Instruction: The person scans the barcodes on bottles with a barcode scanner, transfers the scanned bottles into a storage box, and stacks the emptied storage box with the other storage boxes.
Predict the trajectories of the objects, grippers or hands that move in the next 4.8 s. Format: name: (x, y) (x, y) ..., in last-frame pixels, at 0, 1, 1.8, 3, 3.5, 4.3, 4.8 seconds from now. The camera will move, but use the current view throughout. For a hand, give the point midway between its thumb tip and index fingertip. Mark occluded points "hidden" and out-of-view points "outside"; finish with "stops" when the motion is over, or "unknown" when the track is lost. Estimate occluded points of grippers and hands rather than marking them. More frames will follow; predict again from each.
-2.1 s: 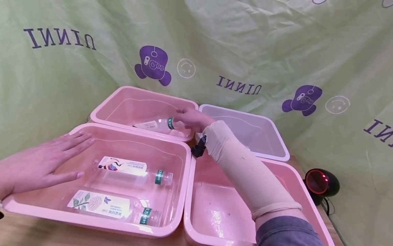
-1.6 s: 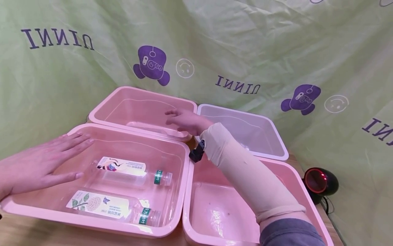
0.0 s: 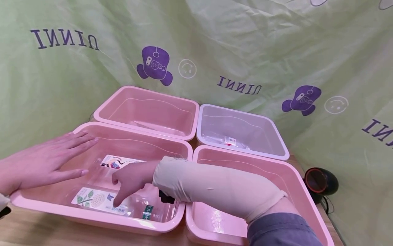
clear bottle with flower and butterfly label: (115, 204) (109, 196) (132, 180) (148, 144) (188, 121) (280, 101) hidden
right hand: (113, 200) (115, 194) (122, 147) (156, 119) (207, 95) (304, 83) unknown

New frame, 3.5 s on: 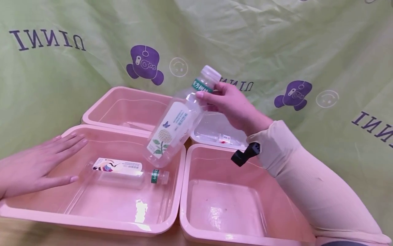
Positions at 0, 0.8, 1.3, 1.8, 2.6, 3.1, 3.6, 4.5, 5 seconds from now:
clear bottle with flower and butterfly label: (180, 120) (270, 97) hidden hidden (315, 147) (318, 138) (280, 89) (185, 100) (164, 108)
right hand: (198, 93) (292, 78) unknown

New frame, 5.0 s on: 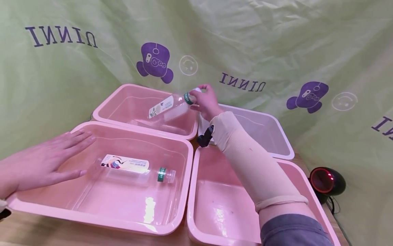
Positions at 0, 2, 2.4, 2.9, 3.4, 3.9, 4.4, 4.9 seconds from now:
clear bottle with flower and butterfly label: (173, 107) (152, 121) stops
clear bottle with colorful bird label: (135, 169) (131, 172) (128, 170) (122, 166) (144, 163) (147, 156) (165, 128) (188, 120)
right hand: (194, 89) (137, 185) (134, 177) (128, 156) (135, 140) (147, 135) (178, 104) (208, 93)

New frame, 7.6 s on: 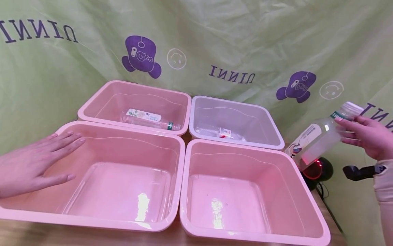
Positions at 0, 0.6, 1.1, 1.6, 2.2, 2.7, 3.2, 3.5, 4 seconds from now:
clear bottle with colorful bird label: (321, 139) (321, 140) (331, 100) (274, 89) (216, 78) (172, 96) (151, 114) (144, 118) (147, 117)
right hand: (341, 120) (339, 122) (357, 82) unknown

